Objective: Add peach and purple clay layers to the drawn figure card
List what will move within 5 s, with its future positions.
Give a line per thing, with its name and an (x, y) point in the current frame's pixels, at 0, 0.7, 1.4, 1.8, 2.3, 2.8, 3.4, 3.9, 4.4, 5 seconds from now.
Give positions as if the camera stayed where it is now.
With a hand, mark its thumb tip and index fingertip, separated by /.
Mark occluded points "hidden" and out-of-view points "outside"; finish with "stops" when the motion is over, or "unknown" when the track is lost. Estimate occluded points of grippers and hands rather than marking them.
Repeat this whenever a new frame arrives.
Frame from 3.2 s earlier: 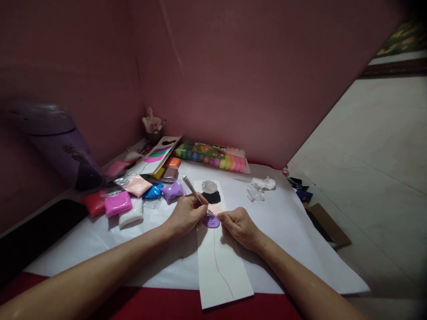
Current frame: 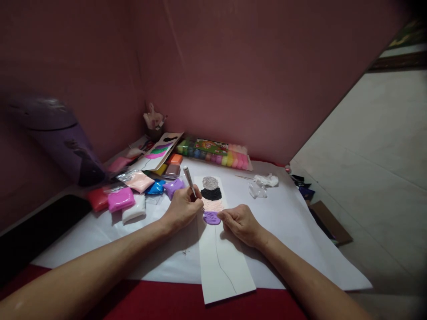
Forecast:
small metal fork: (193, 190) (198, 195) (190, 191) (198, 197) (199, 198) (197, 197) (194, 194) (197, 196) (195, 194) (194, 194)
left hand: (200, 201)/(200, 201) (204, 208)/(204, 208) (197, 202)/(197, 204) (210, 210)/(209, 213) (210, 214)/(210, 214) (205, 212)/(204, 214) (202, 209)/(203, 212) (206, 211)/(206, 213) (202, 209)/(201, 212) (201, 209)/(201, 212)

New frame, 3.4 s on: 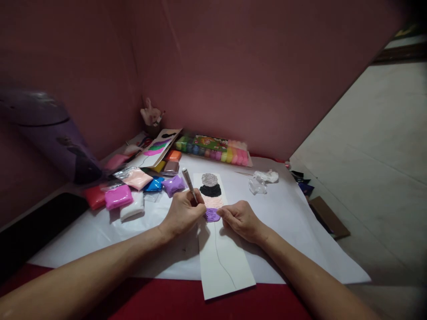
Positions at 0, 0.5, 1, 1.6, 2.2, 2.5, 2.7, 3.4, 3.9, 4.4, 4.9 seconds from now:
small metal fork: (193, 191) (196, 193) (195, 191) (193, 191) (192, 189) (191, 189) (191, 189) (188, 186) (190, 183) (172, 213) (175, 217)
left hand: (202, 206)/(202, 209) (205, 208)/(205, 210) (201, 206)/(201, 209) (200, 206)/(200, 209) (198, 202)/(197, 207) (198, 203)/(199, 207) (199, 203)/(199, 207) (195, 200)/(196, 203) (202, 195)/(203, 196) (190, 211)/(189, 215) (191, 216)/(191, 220)

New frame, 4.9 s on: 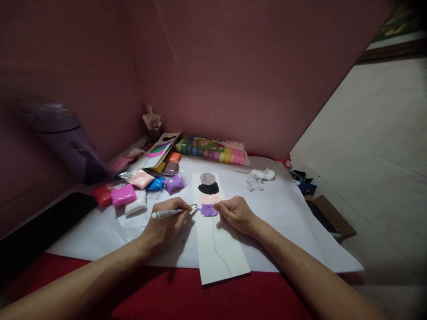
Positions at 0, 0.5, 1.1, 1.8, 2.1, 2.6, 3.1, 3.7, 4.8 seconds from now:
small metal fork: (174, 212) (175, 216) (176, 214) (174, 218) (174, 219) (175, 220) (175, 219) (166, 198) (241, 184)
left hand: (189, 210)/(189, 215) (190, 212)/(190, 217) (191, 211)/(191, 217) (191, 213)/(190, 220) (191, 214)/(190, 221) (191, 215)/(191, 222) (192, 215)/(191, 222) (193, 203)/(189, 205) (225, 256)/(221, 240)
right hand: (213, 203)/(226, 222) (213, 204)/(226, 222) (213, 203)/(225, 222) (213, 203)/(226, 222) (213, 204)/(226, 222) (213, 204)/(225, 222) (213, 203)/(226, 222) (213, 203)/(226, 222) (222, 192)/(223, 197)

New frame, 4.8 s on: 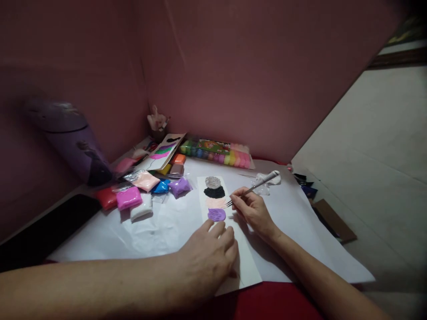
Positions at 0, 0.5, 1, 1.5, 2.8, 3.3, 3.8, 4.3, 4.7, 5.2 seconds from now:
small metal fork: (252, 189) (244, 195) (242, 196) (242, 194) (242, 196) (242, 193) (241, 188) (242, 186) (249, 187) (254, 189)
left hand: (236, 264)/(231, 247) (241, 275)/(238, 242) (241, 273)/(239, 241) stops
right hand: (232, 196)/(233, 201) (227, 202)/(229, 210) (227, 206)/(226, 209) (229, 207)/(228, 207) (226, 205)/(224, 206) (229, 205)/(226, 205) (230, 202)/(227, 202) (231, 199)/(230, 199) (235, 195)/(234, 196) (234, 194)/(237, 196)

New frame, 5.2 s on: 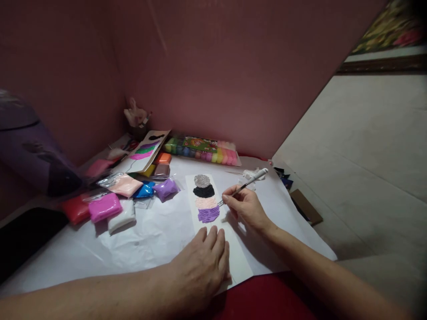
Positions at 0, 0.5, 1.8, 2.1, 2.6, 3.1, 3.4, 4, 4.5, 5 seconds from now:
small metal fork: (242, 188) (238, 204) (240, 203) (237, 202) (237, 203) (236, 203) (237, 202) (240, 202) (238, 201) (242, 202)
right hand: (223, 194)/(226, 196) (216, 210)/(217, 212) (221, 210)/(221, 213) (218, 212)/(218, 214) (218, 212)/(218, 215) (220, 212)/(218, 215) (222, 213)/(220, 215) (225, 210)/(225, 213) (224, 211)/(223, 213) (227, 209)/(226, 212)

